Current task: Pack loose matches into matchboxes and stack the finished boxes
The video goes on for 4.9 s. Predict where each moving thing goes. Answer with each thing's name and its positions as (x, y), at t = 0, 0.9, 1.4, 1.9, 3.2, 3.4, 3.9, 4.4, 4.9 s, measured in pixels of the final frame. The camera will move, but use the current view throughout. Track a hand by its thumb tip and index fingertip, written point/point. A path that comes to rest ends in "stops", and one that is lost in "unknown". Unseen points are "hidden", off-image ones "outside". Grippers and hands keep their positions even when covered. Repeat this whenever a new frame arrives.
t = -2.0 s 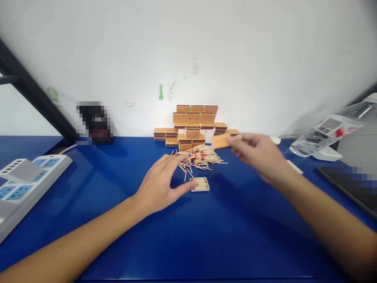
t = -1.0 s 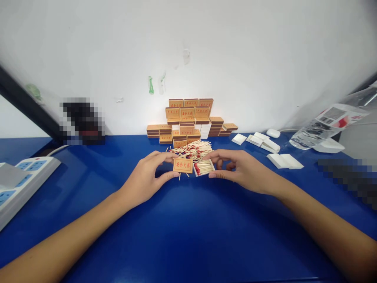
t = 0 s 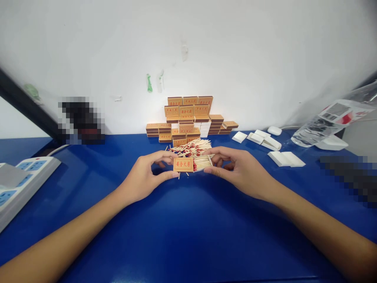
orange matchbox sleeve: (183, 164) (186, 166) (189, 168) (190, 169) (184, 160) (189, 163) (168, 146) (148, 137) (151, 137)
white matchbox tray full of matches: (203, 164) (205, 165) (208, 167) (209, 169) (201, 158) hidden hidden hidden hidden
left hand: (180, 174)/(178, 157) (184, 176)/(179, 160) (186, 178)/(181, 161) (187, 180)/(182, 162) (192, 174)/(182, 153) (193, 172)/(181, 153) (171, 155)/(163, 141) (149, 142)/(146, 137) (150, 140)/(145, 131)
right hand: (204, 169)/(202, 158) (199, 166)/(200, 167) (199, 166)/(203, 173) (200, 164)/(205, 176) unknown

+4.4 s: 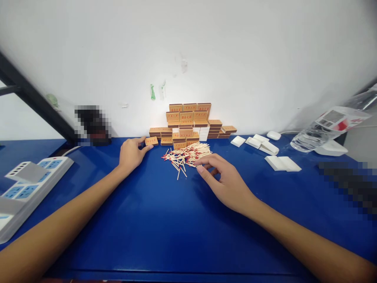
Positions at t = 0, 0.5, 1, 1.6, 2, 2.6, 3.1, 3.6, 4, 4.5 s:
white matchbox tray: (238, 141) (238, 141) (236, 142) (235, 142) (234, 142) (206, 176) (184, 187) stops
left hand: (152, 145)/(150, 140) (153, 143)/(148, 135) (155, 154)/(150, 143) (167, 173)/(165, 168) (167, 173)/(165, 168) (176, 186)/(173, 172) (178, 193)/(179, 185) stops
right hand: (198, 167)/(194, 167) (200, 166)/(198, 168) (224, 147)/(221, 150) (232, 145)/(234, 146) (223, 127)/(234, 135) (204, 168)/(209, 176) (201, 155)/(201, 150) (203, 158)/(203, 154) (205, 157)/(204, 154) (208, 158)/(210, 158)

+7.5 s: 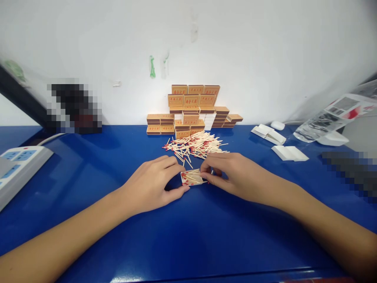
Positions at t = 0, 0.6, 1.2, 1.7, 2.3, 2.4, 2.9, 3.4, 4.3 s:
white matchbox tray: (192, 178) (192, 179) (191, 181) (192, 180) (192, 180) (192, 179) (190, 170) stops
bunch of red-tipped matches: (193, 178) (193, 179) (193, 181) (193, 181) (191, 180) (192, 180) (190, 170) stops
left hand: (187, 185)/(185, 175) (186, 185)/(185, 177) (185, 187)/(180, 182) (185, 187)/(181, 182) (187, 188)/(183, 178) (187, 187)/(182, 178) (185, 177)/(181, 167) (185, 176)/(182, 165) (187, 176)/(185, 165)
right hand: (205, 175)/(205, 178) (195, 182)/(192, 184) (195, 186)/(190, 188) (191, 186)/(189, 187) (193, 178)/(191, 180) (194, 176)/(192, 178) (204, 169)/(205, 174) (202, 169)/(202, 172) (201, 172)/(201, 173)

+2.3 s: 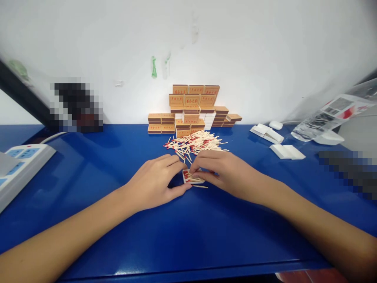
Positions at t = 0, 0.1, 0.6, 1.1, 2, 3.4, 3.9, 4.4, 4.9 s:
white matchbox tray: (193, 177) (193, 176) (191, 167) (190, 165) (191, 165) (194, 167) (196, 175) (195, 176) (191, 167)
bunch of red-tipped matches: (193, 177) (193, 176) (191, 168) (191, 167) (192, 166) (194, 169) (196, 176) (195, 177) (191, 168)
left hand: (189, 185)/(184, 176) (189, 183)/(184, 175) (187, 174)/(183, 164) (187, 173)/(184, 163) (189, 173)/(186, 162) (191, 175)/(190, 163) (193, 182)/(192, 170) (192, 182)/(190, 171) (190, 173)/(186, 164)
right hand: (195, 174)/(193, 177) (196, 172)/(193, 175) (206, 166)/(206, 171) (203, 166)/(204, 169) (203, 169)/(202, 170) (203, 169)/(200, 170) (196, 176)/(196, 176) (198, 173)/(201, 175) (205, 186)/(211, 188)

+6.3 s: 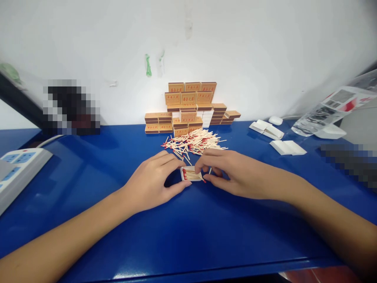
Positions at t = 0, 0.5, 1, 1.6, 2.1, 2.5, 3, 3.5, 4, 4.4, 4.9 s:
white matchbox tray: (191, 174) (191, 174) (193, 173) (193, 177) (195, 189) (193, 183) (195, 189) (199, 202) stops
bunch of red-tipped matches: (191, 175) (191, 175) (193, 174) (192, 178) (194, 190) (192, 184) (194, 190) (199, 202) stops
small bunch of red-tipped matches: hidden hidden hidden hidden (184, 161) (195, 160) (192, 148) (193, 151) (176, 146) (172, 156) (170, 158)
left hand: (189, 181)/(187, 171) (189, 181)/(187, 171) (190, 180)/(190, 169) (191, 185)/(187, 173) (194, 201)/(182, 188) (191, 195)/(183, 182) (192, 201)/(184, 188) (195, 215)/(188, 199) stops
right hand: (207, 175)/(200, 178) (203, 173)/(201, 177) (205, 166)/(201, 168) (200, 173)/(203, 176) (181, 160)/(192, 159) (199, 161)/(205, 166) (192, 153)/(201, 160) (197, 151)/(202, 156) (176, 147)/(184, 150) (172, 154)/(178, 155) (170, 159)/(177, 158)

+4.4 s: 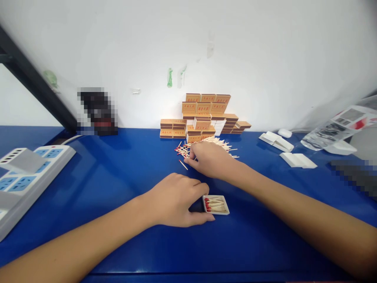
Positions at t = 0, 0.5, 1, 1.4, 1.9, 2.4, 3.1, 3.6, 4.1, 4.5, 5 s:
white matchbox tray: (216, 205) (216, 205) (211, 191) (208, 182) (209, 182) (209, 182) (209, 184) (208, 184) (207, 179) stops
bunch of red-tipped matches: (215, 205) (215, 205) (211, 192) (208, 183) (210, 183) (210, 183) (210, 185) (209, 185) (208, 180) stops
small bunch of red-tipped matches: (187, 160) (186, 162) (213, 167) (212, 177) (211, 177) (214, 173) (211, 183) (213, 183) (211, 179) (210, 179) (208, 177)
left hand: (213, 219)/(202, 201) (213, 219)/(201, 202) (209, 202)/(202, 189) (208, 189)/(202, 175) (203, 179)/(202, 181) (207, 184)/(203, 173) (208, 193)/(202, 176) (208, 191)/(198, 180) (206, 185)/(198, 175) stops
right hand: (187, 158)/(193, 160) (186, 162)/(192, 162) (217, 168)/(224, 173) (220, 179)/(223, 182) (216, 176)/(222, 179) (219, 173)/(223, 176) (211, 172)/(213, 175) (210, 166)/(218, 174) (218, 173)/(220, 178) (215, 175)/(218, 180) (214, 176)/(214, 179)

